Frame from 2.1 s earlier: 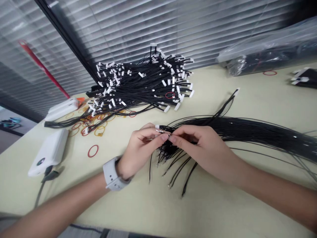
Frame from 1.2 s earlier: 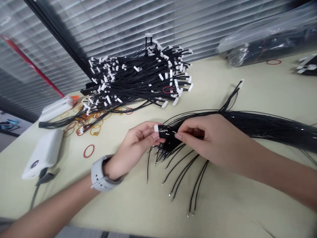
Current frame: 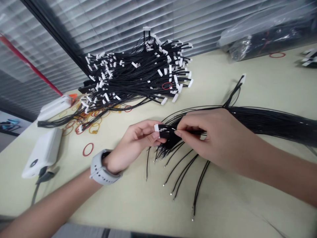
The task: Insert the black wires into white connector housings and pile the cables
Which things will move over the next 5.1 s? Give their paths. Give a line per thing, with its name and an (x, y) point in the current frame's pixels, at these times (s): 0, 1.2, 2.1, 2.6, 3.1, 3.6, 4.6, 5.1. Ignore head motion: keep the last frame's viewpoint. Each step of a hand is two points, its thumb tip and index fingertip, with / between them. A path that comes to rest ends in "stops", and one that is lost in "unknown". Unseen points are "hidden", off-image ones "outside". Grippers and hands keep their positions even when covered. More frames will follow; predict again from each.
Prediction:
white connector housing: (157, 128) (158, 131) (160, 134) (161, 135) (161, 136) (160, 141) (157, 128) (159, 131)
bunch of black wires with metal terminals: (174, 132) (173, 134) (172, 136) (171, 136) (170, 135) (169, 138) (169, 128) (168, 132)
left hand: (161, 133)/(164, 125) (162, 137)/(167, 128) (165, 140)/(171, 131) (165, 142)/(171, 133) (166, 142)/(172, 134) (162, 138)/(169, 136) (163, 133)/(167, 131) (165, 137)/(169, 133)
right hand: (183, 132)/(182, 140) (181, 134)/(180, 142) (179, 136)/(182, 144) (177, 137)/(178, 146) (174, 138)/(178, 148) (174, 140)/(174, 147) (175, 128)/(172, 131) (172, 132)/(176, 140)

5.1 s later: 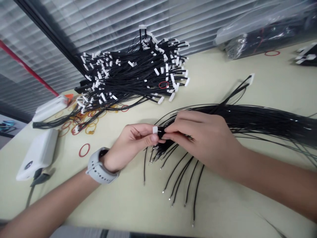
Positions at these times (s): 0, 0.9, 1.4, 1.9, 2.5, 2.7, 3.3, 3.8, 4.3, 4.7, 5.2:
white connector housing: (155, 130) (155, 133) (155, 134) (157, 142) (153, 141) (153, 137) (155, 139) (154, 130) stops
bunch of black wires with metal terminals: (163, 132) (163, 134) (162, 135) (162, 141) (157, 142) (161, 140) (160, 140) (166, 131) (167, 132) stops
left hand: (160, 137)/(165, 133) (160, 140)/(165, 138) (160, 140)/(166, 136) (164, 154)/(165, 145) (160, 153)/(159, 149) (159, 147)/(159, 144) (162, 150)/(161, 146) (161, 137)/(162, 134) (159, 132)/(162, 128) (159, 130)/(164, 129) (156, 131)/(164, 128)
right hand: (168, 131)/(172, 139) (168, 132)/(169, 137) (167, 135)/(169, 142) (172, 139)/(167, 146) (163, 145)/(162, 148) (168, 138)/(168, 144) (169, 142)/(166, 149) (172, 131)/(172, 134) unknown

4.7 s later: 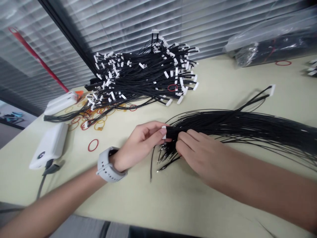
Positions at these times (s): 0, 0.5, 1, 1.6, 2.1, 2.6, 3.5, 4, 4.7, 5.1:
left hand: (170, 130)/(174, 129) (167, 131)/(174, 128) (163, 127)/(167, 128) (163, 128)/(167, 129) (164, 129)/(167, 130) (164, 129)/(168, 131) (165, 130)/(169, 134) (166, 131)/(169, 133) (165, 132)/(169, 133) (166, 133)/(171, 131)
right hand: (198, 154)/(181, 152) (179, 145)/(185, 151) (187, 132)/(190, 140) (185, 133)/(188, 140) (184, 133)/(187, 141) (186, 137)/(187, 145) (185, 133)/(188, 142) (185, 133)/(187, 141) (183, 134)/(186, 141) (182, 136)/(188, 145)

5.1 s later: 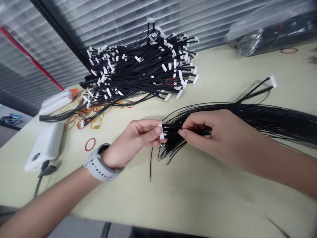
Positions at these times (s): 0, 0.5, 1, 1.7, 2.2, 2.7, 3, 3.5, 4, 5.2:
bunch of black wires with metal terminals: (177, 131) (176, 133) (175, 132) (173, 134) (171, 135) (172, 133) (174, 134) (175, 131) (173, 136) (173, 133)
left hand: (165, 130)/(170, 127) (165, 132)/(171, 127) (165, 130)/(170, 126) (168, 133)/(173, 129) (169, 134)/(171, 131) (170, 131)/(174, 130) (169, 130)/(174, 130) (165, 125)/(164, 118) (167, 137)/(172, 138) (166, 128)/(168, 121)
right hand: (182, 133)/(188, 141) (182, 133)/(185, 142) (181, 133)/(183, 141) (179, 133)/(180, 141) (177, 136)/(176, 143) (177, 134)/(180, 142) (179, 134)/(184, 142) (178, 134)/(175, 134) (179, 138)/(177, 141) (182, 136)/(181, 140)

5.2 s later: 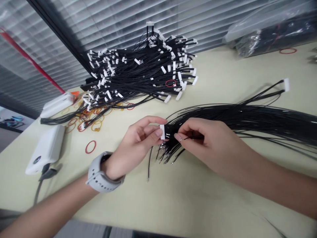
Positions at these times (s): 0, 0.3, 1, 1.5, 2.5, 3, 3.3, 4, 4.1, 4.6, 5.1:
white connector housing: (162, 132) (163, 133) (164, 135) (165, 135) (167, 136) (166, 137) (165, 137) (164, 134) (163, 133) (159, 128) (158, 126)
bunch of black wires with metal terminals: (173, 135) (173, 135) (173, 137) (173, 135) (173, 138) (172, 139) (173, 140) (176, 137) (175, 136) (171, 131) (171, 129)
left hand: (166, 131)/(168, 123) (167, 132)/(170, 123) (169, 135)/(171, 127) (169, 134)/(172, 126) (170, 135)/(173, 128) (169, 136)/(172, 130) (168, 135)/(171, 130) (168, 133)/(171, 126) (167, 133)/(170, 126) (163, 126)/(164, 121) (161, 125)/(163, 119)
right hand: (182, 138)/(181, 142) (183, 139)/(181, 143) (181, 139)/(182, 144) (182, 138)/(181, 142) (181, 139)/(180, 145) (180, 143)/(181, 148) (183, 145)/(184, 150) (186, 139)/(184, 143) (186, 139)/(186, 143) (188, 146)/(176, 141) (183, 143)/(186, 157)

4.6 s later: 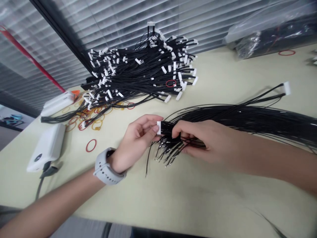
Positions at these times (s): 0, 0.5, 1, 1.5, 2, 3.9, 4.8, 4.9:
white connector housing: (159, 128) (158, 126) (164, 133) (165, 135) (164, 134) stops
left hand: (163, 126)/(164, 120) (161, 124)/(163, 118) (167, 132)/(172, 125) (168, 134)/(172, 127) (167, 133)/(172, 127) (169, 131)/(172, 123) stops
right hand: (187, 145)/(175, 141) (183, 142)/(185, 156) (176, 136)/(176, 139) (181, 137)/(179, 142) (183, 138)/(182, 143) (193, 150)/(189, 155) (182, 134)/(183, 140) (181, 134)/(182, 140)

